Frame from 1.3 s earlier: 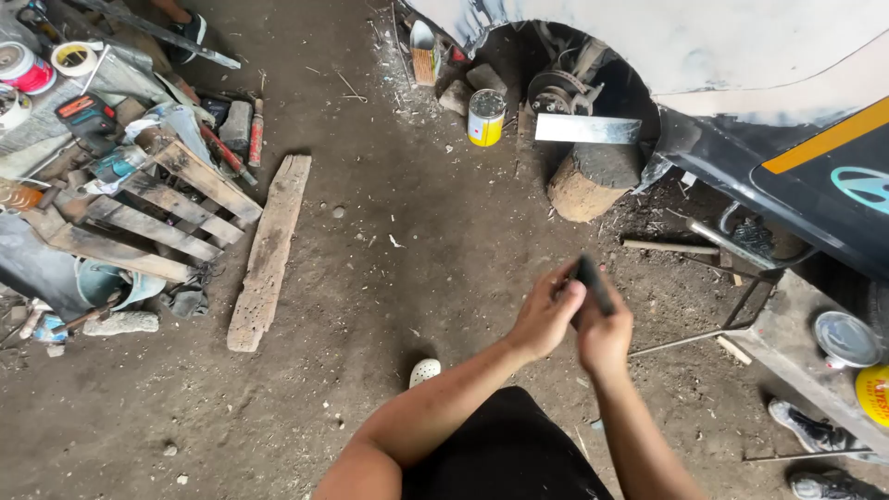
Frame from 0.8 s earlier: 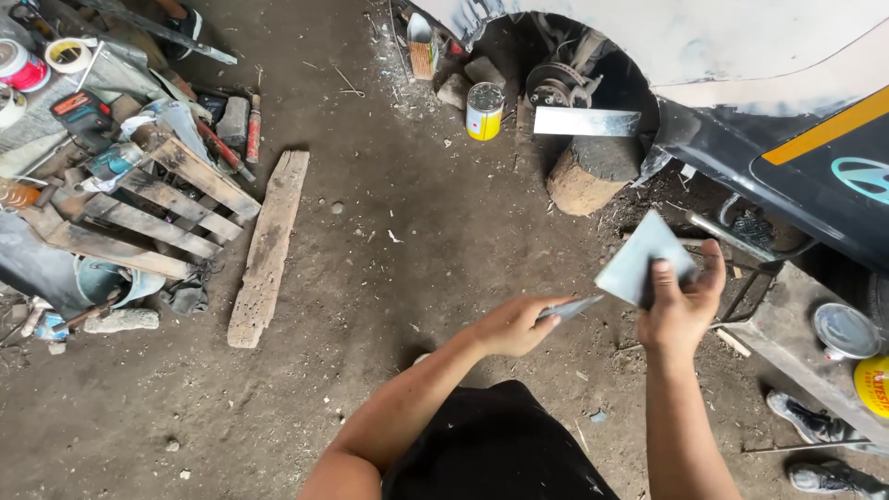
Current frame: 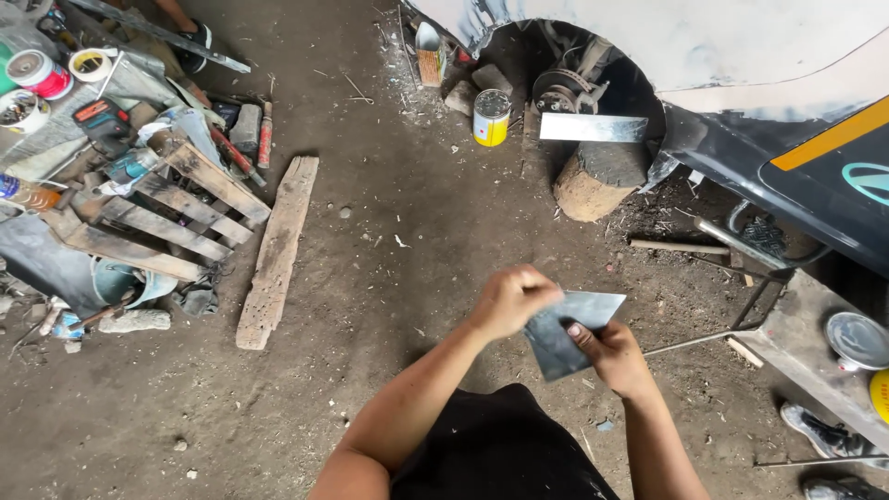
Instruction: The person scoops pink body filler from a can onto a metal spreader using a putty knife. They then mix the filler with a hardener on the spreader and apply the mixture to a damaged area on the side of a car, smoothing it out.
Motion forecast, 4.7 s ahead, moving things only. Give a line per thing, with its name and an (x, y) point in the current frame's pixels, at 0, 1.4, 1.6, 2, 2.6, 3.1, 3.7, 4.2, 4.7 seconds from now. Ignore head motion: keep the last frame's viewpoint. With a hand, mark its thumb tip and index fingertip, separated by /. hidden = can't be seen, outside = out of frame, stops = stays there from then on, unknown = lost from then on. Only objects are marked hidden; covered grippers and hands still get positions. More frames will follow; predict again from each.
large tapered metal spreader: (572, 331) (644, 266) (642, 294) (582, 262) (600, 286) (529, 322) (576, 287) (614, 213) (662, 148)
small rectangular metal spreader: hidden (605, 237) (608, 255) (615, 287) (547, 249) (545, 268) (547, 270) hidden hidden
left hand: (559, 301)/(550, 304) (658, 395)/(668, 361) (632, 329)/(633, 257) (580, 293)/(611, 261) (532, 244)/(560, 215) (531, 255)/(556, 252) (545, 248)/(568, 255) (604, 193)/(606, 189) (632, 138)/(630, 145)
right hand: (575, 332)/(562, 327) (657, 279)/(640, 271) (623, 306)/(607, 276) (621, 309)/(603, 291) (571, 307)/(594, 262) (535, 330)/(550, 299) (579, 288)/(572, 284) (606, 219)/(602, 212) (653, 151)/(655, 136)

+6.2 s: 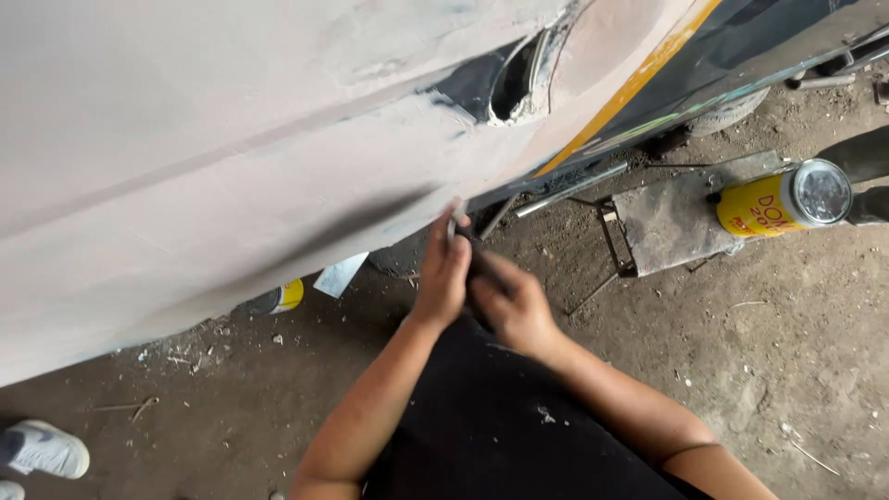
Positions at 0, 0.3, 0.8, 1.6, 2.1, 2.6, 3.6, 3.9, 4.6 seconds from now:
large tapered metal spreader: (483, 264) (553, 194) (510, 257) (548, 278) (598, 251) (566, 193) (547, 331) (562, 356) (648, 343)
small rectangular metal spreader: hidden (474, 266) (466, 223) (572, 204) (645, 192) (609, 170) (677, 280) (641, 359) (739, 381)
left hand: (459, 240)/(455, 206) (474, 271)/(481, 249) (472, 232)/(471, 212) (545, 252)/(538, 250) (525, 221)/(521, 238) (685, 312)/(672, 273) (546, 302)/(577, 292) (572, 327)/(597, 316) (649, 325)/(674, 321)
right hand: (488, 272)/(481, 250) (579, 191)/(593, 155) (525, 253)/(524, 239) (549, 274)/(544, 266) (675, 208)/(616, 185) (620, 199)/(609, 216) (689, 309)/(678, 294) (687, 384)/(660, 358) (728, 396)/(768, 346)

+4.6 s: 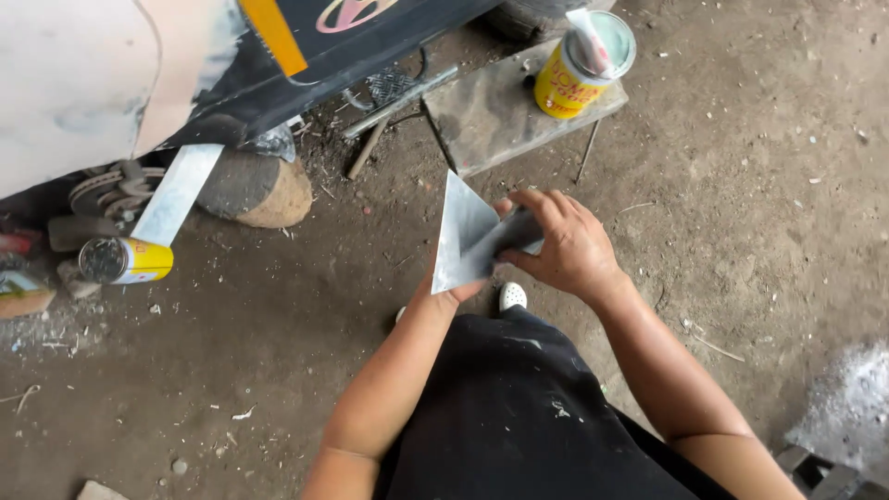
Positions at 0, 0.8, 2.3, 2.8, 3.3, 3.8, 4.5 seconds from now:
large tapered metal spreader: (458, 229) (495, 192) (508, 189) (499, 191) (518, 191) (534, 210) (517, 251)
small rectangular metal spreader: (503, 239) (513, 198) (488, 250) (510, 290) (571, 180) (580, 176) (577, 173)
left hand: (456, 209)/(483, 200) (515, 182)/(539, 182) (496, 189)/(532, 194) (503, 158)/(488, 162) (504, 224)/(495, 205) (538, 236)/(531, 197) (513, 249)/(501, 222)
right hand: (504, 260)/(516, 192) (506, 231)/(538, 156) (483, 281)/(513, 209) (536, 296)/(528, 236) (568, 181)/(604, 168) (552, 189)/(602, 160) (583, 179)/(641, 128)

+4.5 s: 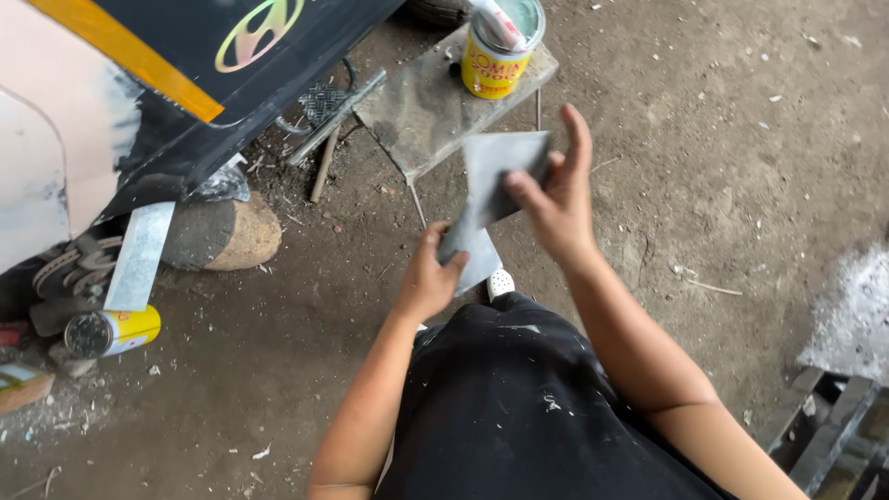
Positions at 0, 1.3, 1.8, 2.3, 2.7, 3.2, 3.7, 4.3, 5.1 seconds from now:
large tapered metal spreader: (472, 254) (436, 221) (457, 294) (433, 311) (436, 317) (460, 250) (469, 208) (411, 194) (465, 92)
small rectangular metal spreader: (503, 171) (452, 284) (473, 321) (476, 320) (466, 334) (493, 275) (489, 259) (469, 226) (550, 73)
left hand: (467, 253)/(452, 229) (390, 236)/(404, 246) (465, 280)/(458, 268) (410, 327)/(403, 324) (422, 306)/(415, 306) (394, 321)/(384, 326) (384, 379)/(389, 395) (382, 207)/(405, 209) (456, 89)/(446, 83)
right hand: (509, 176)/(555, 115) (471, 299)/(431, 274) (504, 322)/(461, 317) (508, 316)/(467, 322) (492, 330)/(452, 337) (517, 289)/(479, 277) (505, 266)/(480, 235) (490, 222)/(474, 199) (561, 62)/(565, 53)

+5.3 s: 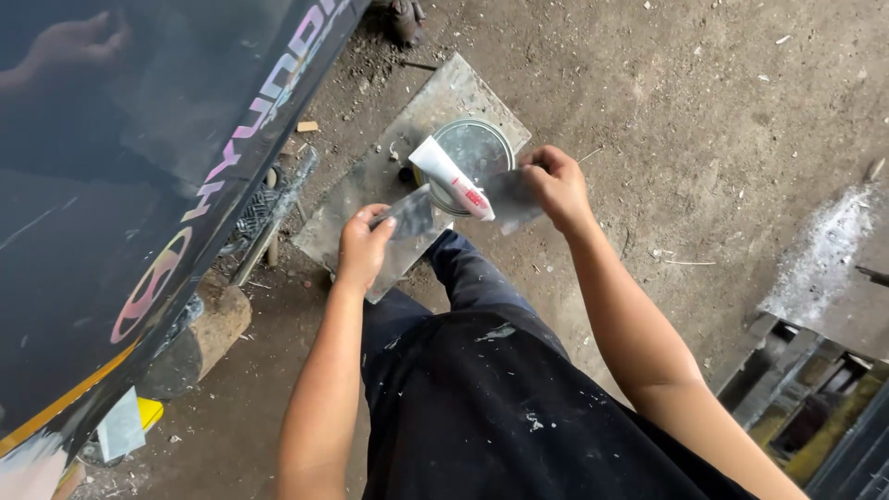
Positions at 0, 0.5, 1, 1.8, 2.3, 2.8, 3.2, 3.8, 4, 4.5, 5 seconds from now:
large tapered metal spreader: (406, 215) (448, 250) (470, 242) (390, 295) (382, 315) (408, 370) (375, 323) (388, 419) (371, 362) (486, 214) (484, 217)
small rectangular metal spreader: (513, 200) (504, 204) (519, 197) (433, 261) (438, 249) (451, 224) (447, 284) (611, 290) (610, 267) (548, 218) (489, 171)
round metal can lid: (471, 165) (459, 159) (473, 156) (393, 239) (406, 246) stops
white and red hardener tube: (453, 178) (458, 137) (481, 122) (390, 226) (407, 241) stops
left hand: (395, 221)/(393, 212) (436, 206)/(419, 186) (458, 201)/(435, 181) (370, 271)/(364, 263) (370, 263)/(409, 262) (424, 310)/(448, 316) (381, 267)/(406, 286) (383, 368)/(405, 376) (350, 341)/(364, 355) (454, 200)/(456, 200) (456, 199)/(458, 201)
right hand: (521, 171)/(521, 164) (481, 175)/(488, 143) (495, 162)/(507, 135) (408, 242)/(407, 220) (445, 193)/(435, 215) (461, 209)/(457, 194) (442, 267)/(436, 254) (599, 282)/(579, 271) (605, 260)/(589, 242) (529, 154)/(523, 142) (491, 179)/(487, 166)

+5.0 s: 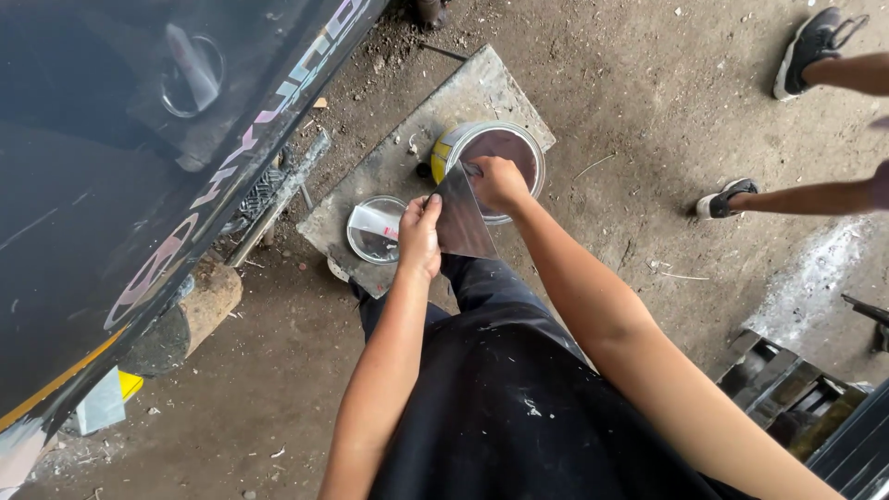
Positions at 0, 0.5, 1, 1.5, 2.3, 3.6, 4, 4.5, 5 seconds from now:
large tapered metal spreader: (461, 218) (404, 211) (411, 203) (502, 223) (481, 298) (445, 258) (504, 314) (475, 270) (446, 254)
small rectangular metal spreader: (471, 169) (515, 212) (540, 239) (569, 353) (548, 301) (524, 281) (541, 304) (539, 361) (510, 346)
left hand: (434, 198)/(436, 199) (362, 211)/(367, 192) (369, 212)/(395, 174) (470, 203)/(480, 194) (445, 287)/(466, 252) (399, 269)/(418, 243) (489, 332)/(505, 294) (434, 264)/(454, 236) (408, 246)/(432, 217)
right hand: (473, 178)/(470, 163) (513, 220)/(509, 198) (557, 264)/(559, 242) (597, 383)/(610, 396) (528, 329)/(543, 327) (550, 323)/(533, 281) (503, 364)/(492, 343) (552, 408)/(546, 389) (523, 395)/(509, 350)

